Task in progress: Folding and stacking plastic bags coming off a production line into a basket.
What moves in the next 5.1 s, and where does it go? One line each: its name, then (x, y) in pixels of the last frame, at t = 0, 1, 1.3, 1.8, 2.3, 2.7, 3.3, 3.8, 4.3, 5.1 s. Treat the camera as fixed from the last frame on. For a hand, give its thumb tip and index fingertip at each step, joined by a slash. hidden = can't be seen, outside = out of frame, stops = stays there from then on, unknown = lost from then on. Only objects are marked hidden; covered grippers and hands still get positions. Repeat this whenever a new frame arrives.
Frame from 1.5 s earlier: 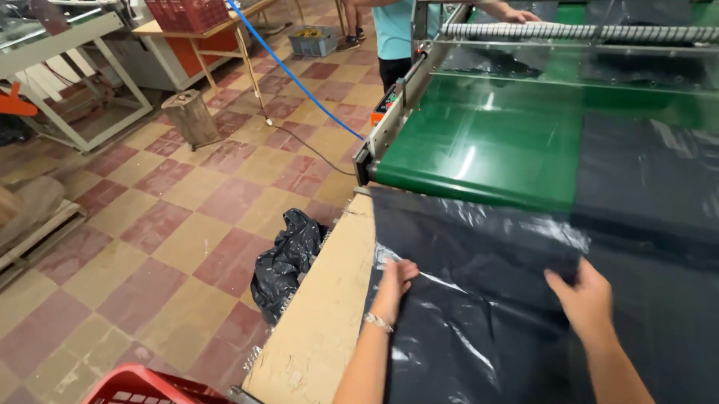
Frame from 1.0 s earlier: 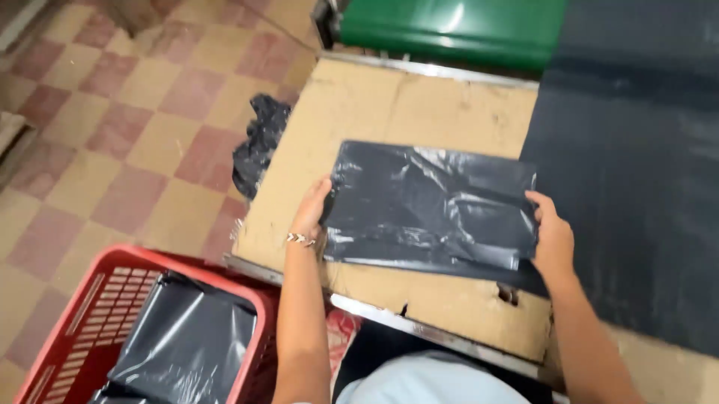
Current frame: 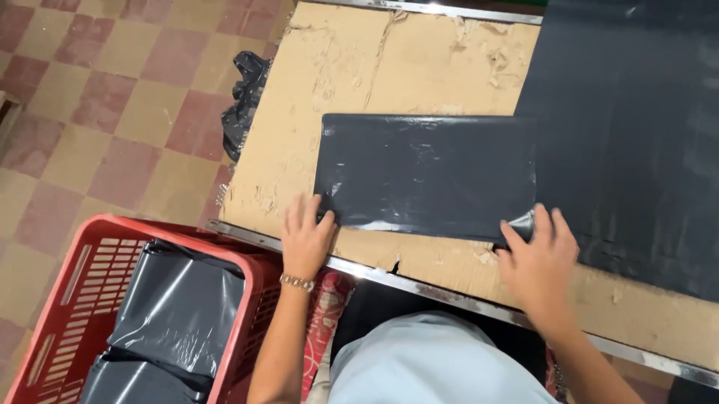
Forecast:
bunch of black plastic bags: (427, 176) (478, 205) (389, 201) (383, 198) stops
bunch of black plastic bags: (629, 129) (629, 129) (629, 129) (671, 89) (650, 92) (676, 78) (684, 291) (629, 202) (584, 196) (599, 178)
left hand: (335, 225)/(332, 214) (411, 181)/(396, 185) (357, 163)/(345, 146) (506, 190)/(489, 183) (497, 212)/(502, 205) (540, 268)/(531, 212) outside (598, 46)/(583, 46) (539, 54)/(537, 36) (499, 92)/(522, 125)
right hand: (502, 250)/(499, 227) (520, 239)/(493, 239) (672, 238)/(681, 216) (660, 232)/(662, 216) (710, 219)/outside outside unknown

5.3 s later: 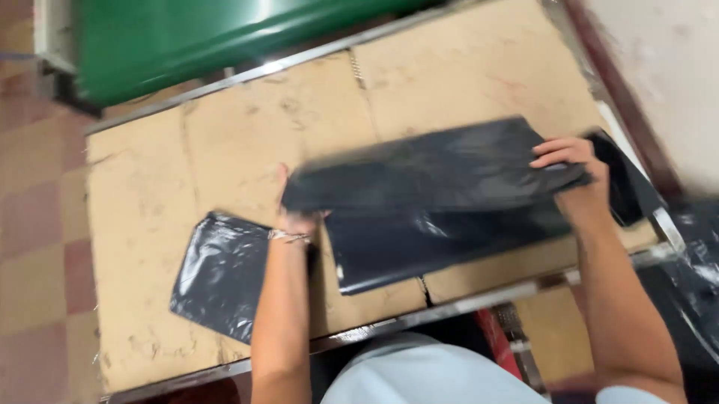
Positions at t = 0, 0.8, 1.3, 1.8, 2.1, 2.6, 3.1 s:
bunch of black plastic bags: (438, 202) (450, 200) (504, 198) (522, 219) (391, 216) (243, 281) (241, 269)
left hand: (280, 166)/(309, 172) (400, 282)/(397, 282) (443, 129)/(444, 138) (472, 179)/(472, 175) (279, 282)/(261, 276) (199, 252)/(182, 255) (166, 286)/(144, 286)
right hand: (545, 160)/(537, 166) (427, 293)/(409, 251) (534, 248)/(513, 236) (540, 260)/(530, 244) (432, 234)/(436, 193) (275, 298)/(280, 279) (272, 265)/(250, 238)

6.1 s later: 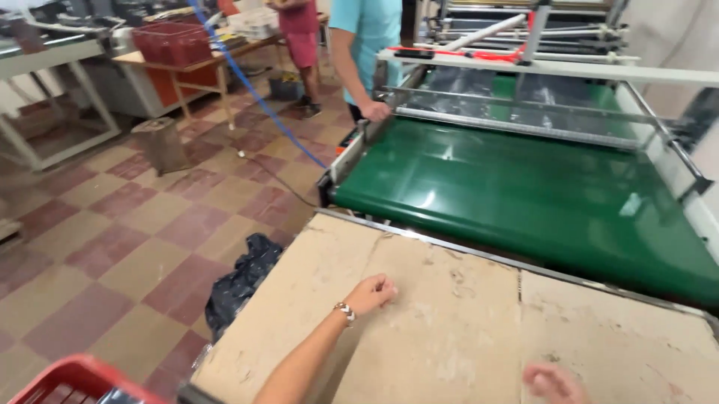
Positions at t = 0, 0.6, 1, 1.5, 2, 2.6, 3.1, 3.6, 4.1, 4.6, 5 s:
bunch of black plastic bags: (458, 95) (458, 95) (458, 95) (419, 176) (383, 306) (375, 320) (388, 297) (408, 285) outside (420, 331) (425, 323)
bunch of black plastic bags: (556, 107) (556, 107) (556, 107) (591, 241) (607, 327) stops
left hand: (396, 289)/(389, 292) (411, 230)/(411, 239) (402, 209)/(405, 220) (390, 231)/(388, 231) outside outside/(310, 384) (288, 390)/(283, 383) outside/(305, 398) outside (364, 250)/(363, 246) (370, 252)/(367, 236)
right hand: (548, 370)/(542, 359) (573, 284)/(564, 284) (584, 259)/(564, 272) (623, 333)/(614, 328) outside outside/(473, 381) outside/(454, 374) (476, 381)/(473, 363) outside (488, 279)/(494, 291) (463, 261)/(471, 236)

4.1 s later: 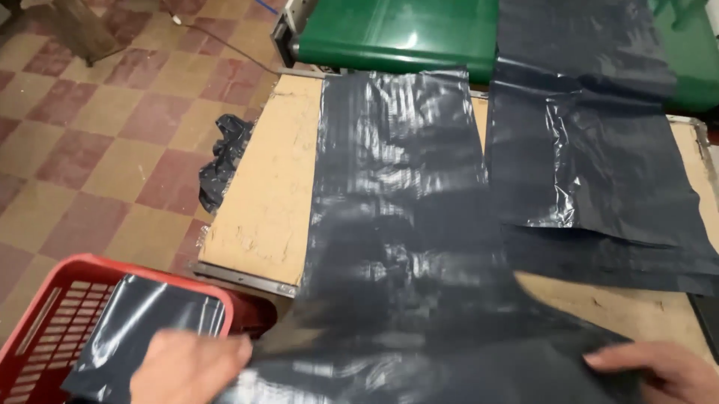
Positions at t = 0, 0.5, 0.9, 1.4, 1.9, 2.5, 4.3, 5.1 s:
bunch of black plastic bags: (404, 241) (405, 177) (410, 173) (401, 172) (404, 206) (421, 222) (345, 217) (345, 217)
bunch of black plastic bags: (595, 146) (595, 146) (595, 146) (595, 146) (595, 146) (595, 146) (572, 209) (563, 172)
left hand: (276, 328)/(259, 342) (337, 95)/(335, 92) (345, 98)/(339, 80) (332, 121)/(339, 136) (305, 151)/(325, 162) (398, 202)/(393, 171) (574, 225)/(589, 205) (575, 277)/(582, 239)
right hand: (624, 370)/(595, 343) (475, 107)/(480, 119) (449, 93)/(456, 62) (451, 86)/(450, 83) (479, 195)/(474, 204) (389, 198)/(399, 171) (692, 205)/outside (666, 206)/(687, 212)

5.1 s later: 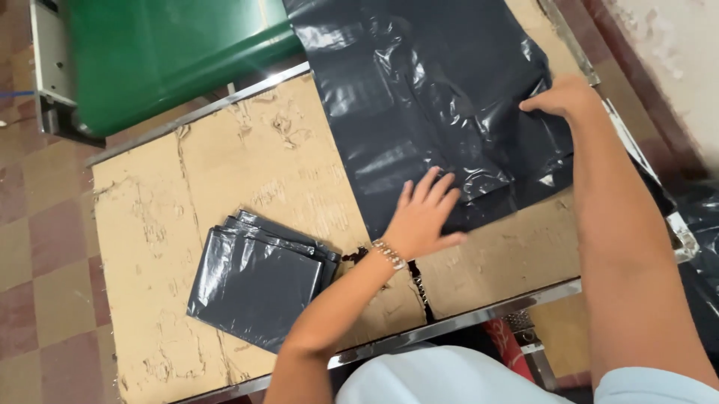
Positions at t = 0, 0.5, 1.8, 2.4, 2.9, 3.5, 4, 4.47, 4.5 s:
bunch of black plastic bags: (433, 95) (411, 76) (417, 165) (418, 160) (417, 156) (433, 192) (438, 195) (488, 214) (485, 218)
left hand: (465, 238)/(455, 191) (408, 226)/(399, 197) (261, 75)/(281, 88) (332, 118)/(312, 90) (373, 154)/(371, 149) (320, 155)/(329, 154) (380, 275)/(363, 243) (480, 254)/(461, 245) (480, 228)/(462, 223)
right hand: (520, 106)/(545, 96) (517, 50)/(527, 19) (464, 100)/(483, 83) (455, 55)/(484, 33) (451, 25)/outside (537, 204)/(528, 215) (534, 235)/(514, 212) (466, 299)/(456, 270) (474, 307)/(458, 274)

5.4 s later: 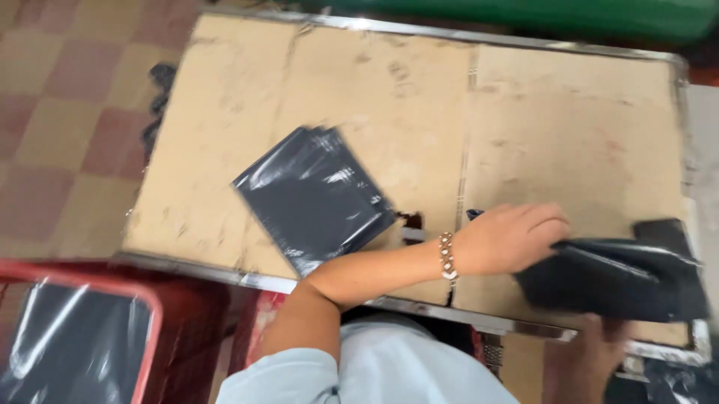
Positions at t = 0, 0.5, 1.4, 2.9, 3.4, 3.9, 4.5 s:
bunch of black plastic bags: (607, 281) (322, 198) (65, 281) (43, 361) (43, 361) hidden hidden
left hand: (553, 248)/(556, 234) (271, 153)/(258, 147) outside (34, 244)/outside (364, 116)/(359, 102) (364, 119)/(362, 114) (278, 98)/(317, 71)
right hand: (566, 327)/(575, 313) (372, 231)/(386, 212) (170, 267)/(139, 221) (291, 227)/(282, 194) (492, 143)/(496, 135) (490, 152)/(495, 141) (564, 142)/(558, 135)

